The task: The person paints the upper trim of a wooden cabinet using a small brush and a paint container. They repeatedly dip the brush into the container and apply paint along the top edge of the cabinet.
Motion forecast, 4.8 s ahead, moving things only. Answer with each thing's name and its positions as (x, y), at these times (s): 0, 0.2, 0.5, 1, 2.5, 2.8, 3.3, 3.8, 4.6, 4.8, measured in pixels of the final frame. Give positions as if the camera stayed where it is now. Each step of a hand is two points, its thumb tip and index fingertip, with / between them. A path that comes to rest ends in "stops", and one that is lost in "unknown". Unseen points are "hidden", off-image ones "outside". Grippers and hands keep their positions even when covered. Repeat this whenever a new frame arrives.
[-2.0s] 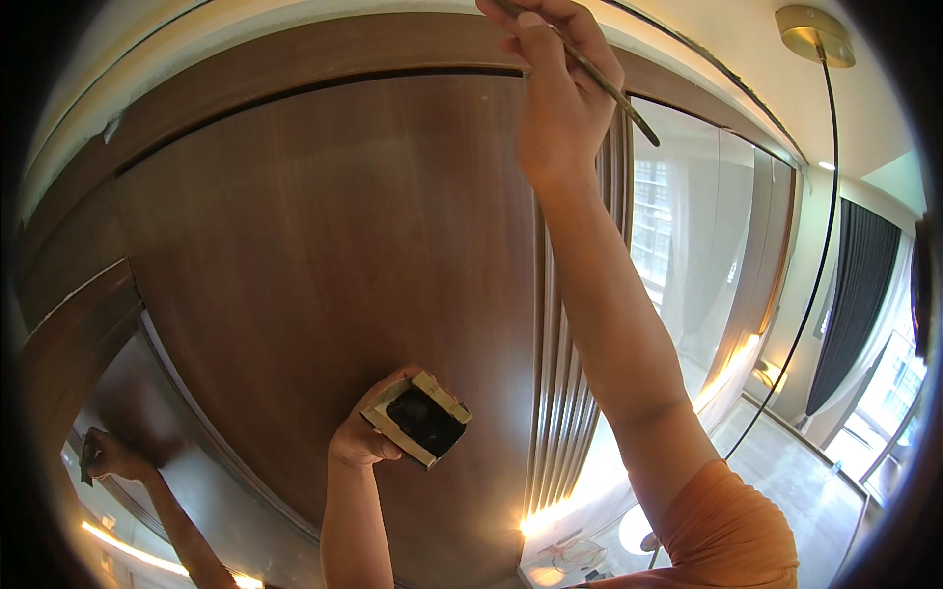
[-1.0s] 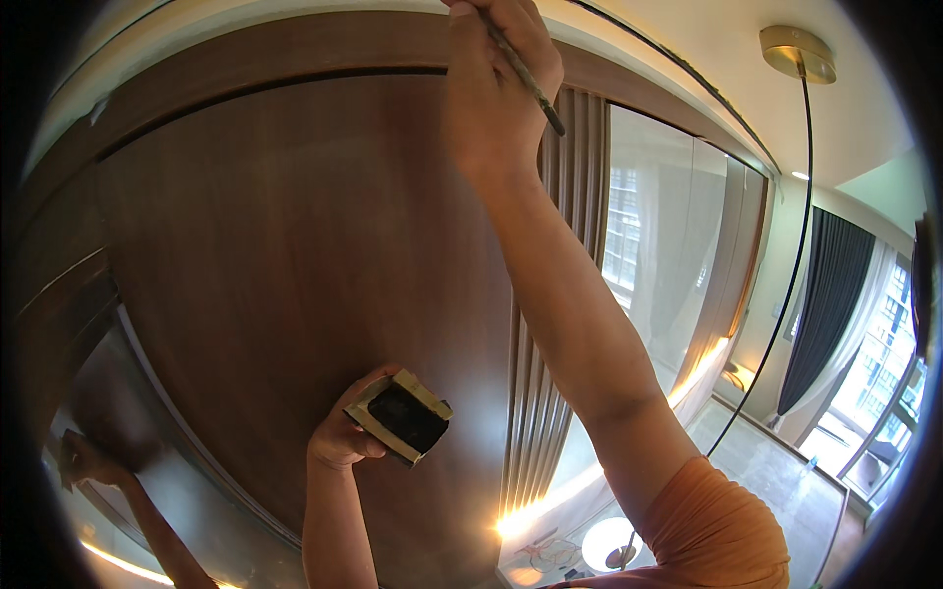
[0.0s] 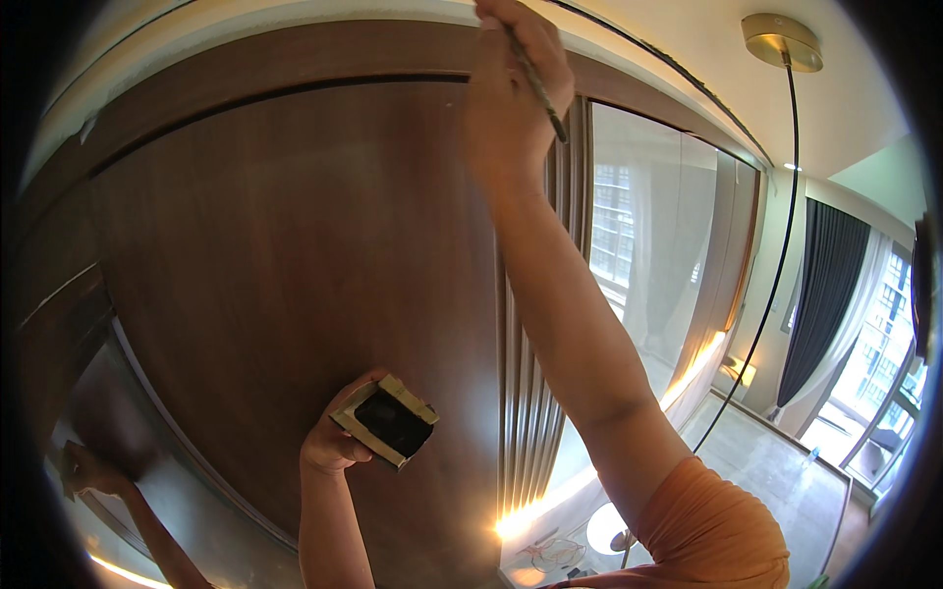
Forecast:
thin paintbrush: (522, 56) (496, 49) (561, 55) (506, 61) (578, 58) (560, 185) (520, 344) (512, 349) (582, 264) (620, 189)
small square paint container: (387, 421) (386, 420) (384, 420) (382, 418) (381, 413) (380, 406) (399, 429) (406, 429) (394, 466) (393, 472)
left hand: (361, 455)/(389, 382) (361, 455)/(388, 382) (358, 456)/(384, 380) (353, 454)/(385, 379) (351, 449)/(391, 370) (346, 438)/(376, 363) (382, 481)/(400, 379) (388, 480)/(403, 376) (374, 507)/(403, 430) (372, 508)/(402, 435)
right hand: (498, 25)/(482, 10) (469, 10)/outside (534, 26)/(522, 7) (485, 20)/outside (556, 32)/(548, 9) (534, 180)/(538, 150) (475, 396)/(461, 392) (472, 405)/(458, 403) (573, 261)/(559, 240) (591, 157)/(579, 124)

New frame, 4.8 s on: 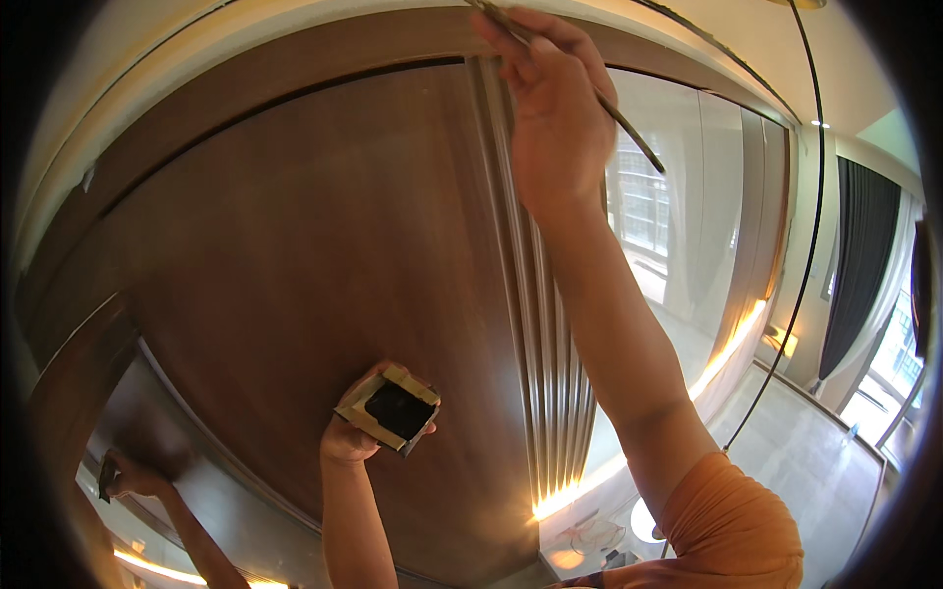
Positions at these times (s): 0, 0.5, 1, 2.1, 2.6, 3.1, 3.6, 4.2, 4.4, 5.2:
thin paintbrush: (575, 74) (540, 44) (573, 50) (525, 54) (486, 57) (568, 59) (567, 51) (372, 54) (482, 144) (580, 485)
small square paint container: (390, 408) (388, 412) (384, 409) (382, 402) (382, 403) (379, 398) (378, 399) (394, 386) (389, 384) (389, 494)
left hand: (365, 444)/(403, 371) (362, 451)/(400, 378) (360, 447)/(396, 370) (357, 435)/(393, 358) (356, 439)/(392, 363) (354, 435)/(392, 364) (352, 432)/(392, 367) (369, 423)/(402, 348) (366, 417)/(401, 345) (369, 524)/(382, 453)
right hand: (536, 47)/(518, 22) outside (549, 15)/outside (499, 22)/(486, 2) (454, 18)/outside (541, 28)/(528, 11) (547, 23)/(536, 5) (345, 28)/(337, 6) (428, 122)/(429, 89) (566, 486)/(552, 475)

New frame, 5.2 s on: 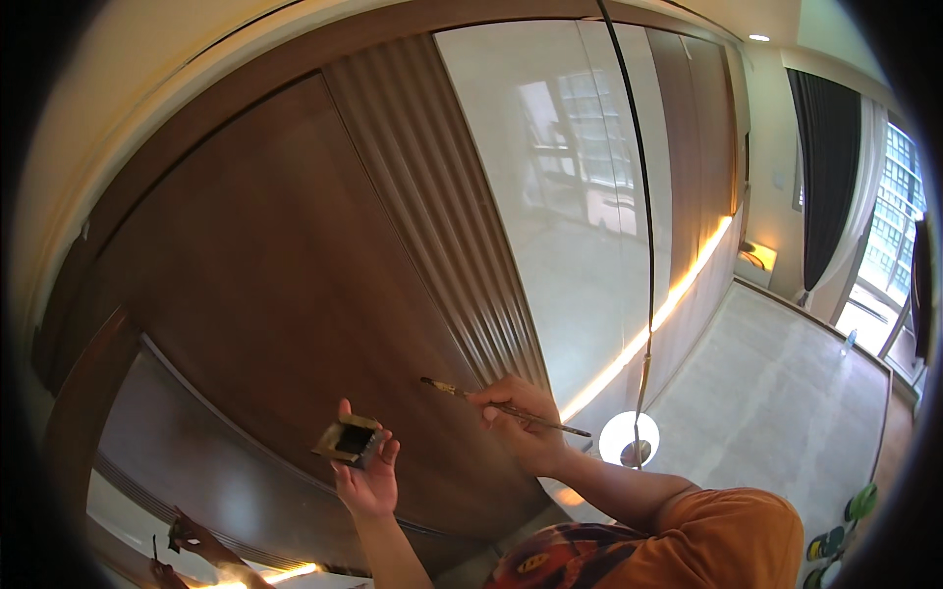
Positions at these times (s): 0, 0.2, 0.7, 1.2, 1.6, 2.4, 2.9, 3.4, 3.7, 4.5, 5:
thin paintbrush: (505, 408) (485, 419) (495, 422) (497, 451) (494, 448) (509, 340) (464, 4) outside outside outside outside
small square paint container: (349, 440) (359, 466) (381, 500) (400, 506) (402, 500) (326, 419) (227, 249) (231, 289) (236, 295) stops
left hand: (330, 465)/(343, 407) (344, 488)/(348, 437) (379, 530)/(361, 476) (402, 542)/(378, 480) (409, 533)/(382, 470) (316, 454)/(311, 407) (198, 288)/(233, 218) (189, 327)/(249, 248) (192, 334)/(255, 253) stops
right hand: (490, 409)/(476, 400) (468, 425)/(456, 414) (483, 437)/(468, 424) (464, 481)/(449, 475) (465, 475)/(449, 470) (486, 347)/(473, 332) outside outside outside outside outside

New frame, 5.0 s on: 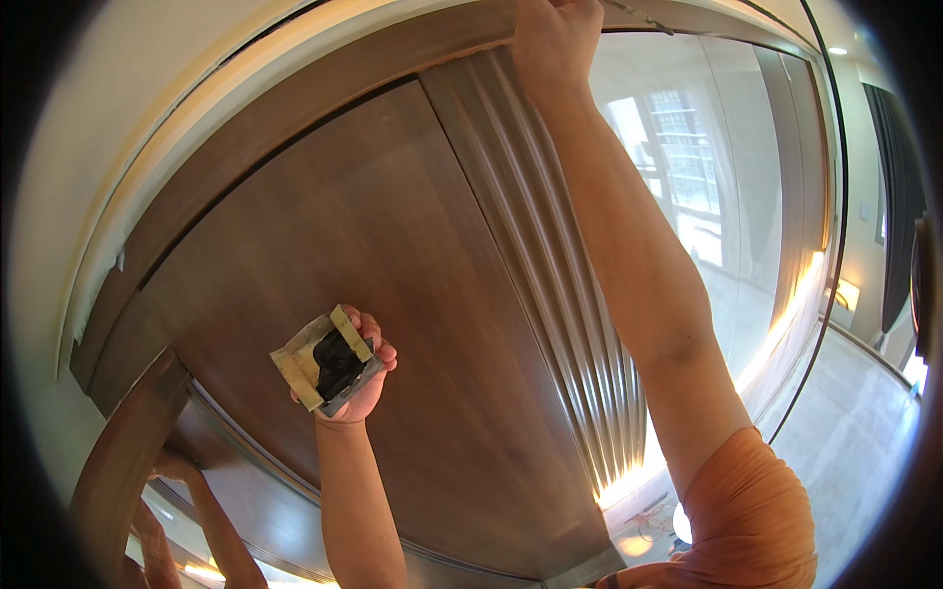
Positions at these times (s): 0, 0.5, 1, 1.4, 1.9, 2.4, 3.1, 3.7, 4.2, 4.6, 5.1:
thin paintbrush: (616, 6) (579, 23) (503, 33) (495, 34) (425, 53) (377, 57) (453, 159) (392, 255) (395, 254) (438, 185) outside
small square paint container: (327, 361) (326, 360) (326, 361) (328, 360) (331, 360) (331, 360) (346, 351) (345, 351) (346, 348) (340, 348) (336, 357)
left hand: (280, 401)/(349, 317) (312, 354)/(347, 323) (278, 402)/(348, 317) (281, 403)/(350, 316) (283, 402)/(351, 315) (285, 404)/(354, 316) (302, 396)/(360, 300) (326, 397)/(354, 294) (311, 394)/(347, 297) (297, 384)/(357, 301) (290, 388)/(358, 310)
right hand: outside outside outside outside (388, 27)/(382, 2) (324, 54)/(311, 47) (408, 172)/(395, 203) (348, 330)/(362, 341) (356, 318)/(370, 335) (406, 212)/(392, 241) outside

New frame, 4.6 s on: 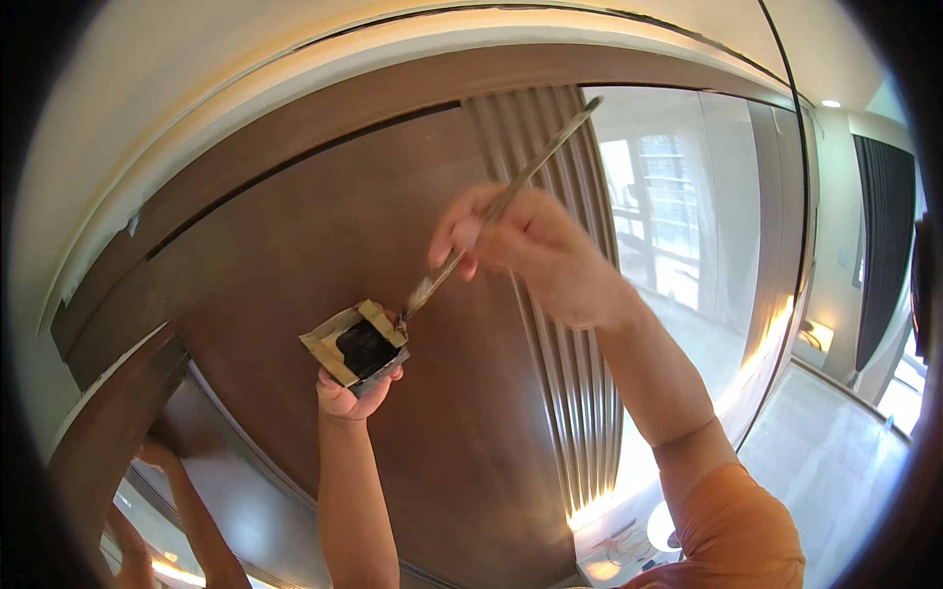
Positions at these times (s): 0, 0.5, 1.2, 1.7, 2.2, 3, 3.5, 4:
thin paintbrush: (498, 206) (651, 65) (682, 78) (679, 81) (601, 78) (626, 83) (593, 89) (629, 80)
small square paint container: (357, 348) (354, 355) (349, 357) (347, 357) (344, 358) stops
left hand: (313, 377)/(375, 304) (306, 381)/(377, 312) (306, 381)/(372, 316) (304, 381)/(371, 319) (299, 386)/(366, 320) (297, 389)/(362, 321) (329, 345)/(363, 321) (329, 344)/(361, 323)
right hand: (469, 225)/(449, 248) (616, 34)/(595, 25) (597, 20)/(578, 14) (618, 27)/(605, 17) (572, 37)/(558, 22) (608, 43)/(603, 24) (569, 50)/(560, 25) (610, 48)/(603, 28)

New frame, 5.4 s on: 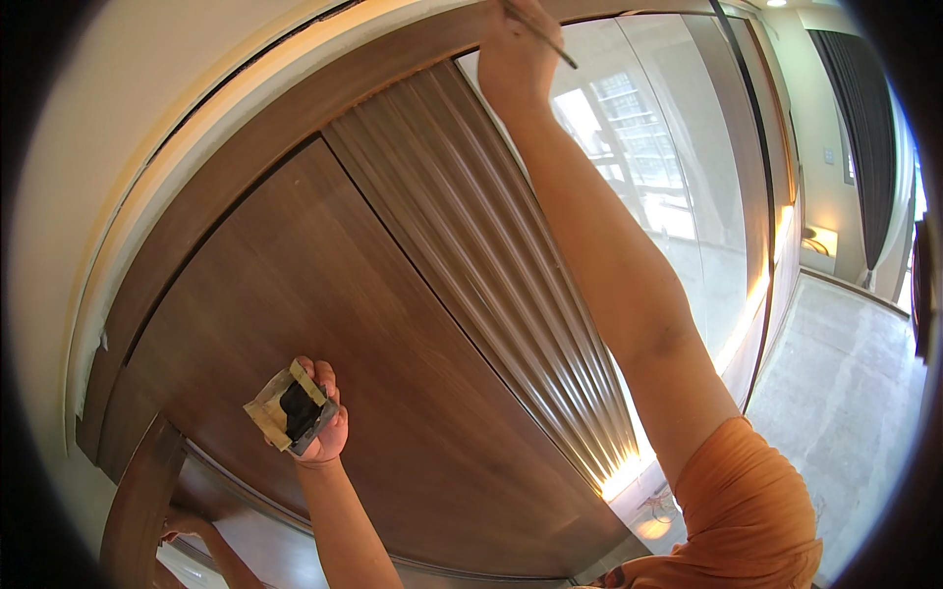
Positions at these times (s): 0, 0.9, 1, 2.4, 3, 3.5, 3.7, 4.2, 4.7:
thin paintbrush: (519, 16) (293, 310) (294, 307) (436, 34) (446, 11) (444, 12) (424, 20) (450, 9) (394, 42)
small square paint container: (292, 408) (312, 403) (313, 403) (306, 404) stops
left hand: (262, 434)/(303, 368) (297, 451)/(310, 349) (300, 452)/(312, 351) (274, 440)/(319, 354) stops
right hand: outside (267, 386)/(297, 378) (269, 384)/(299, 378) (365, 25)/(349, 30) (347, 5)/(342, 14) (352, 8)/(354, 15) (328, 18)/(329, 25) (372, 0)/(369, 6) (339, 30)/(338, 24)

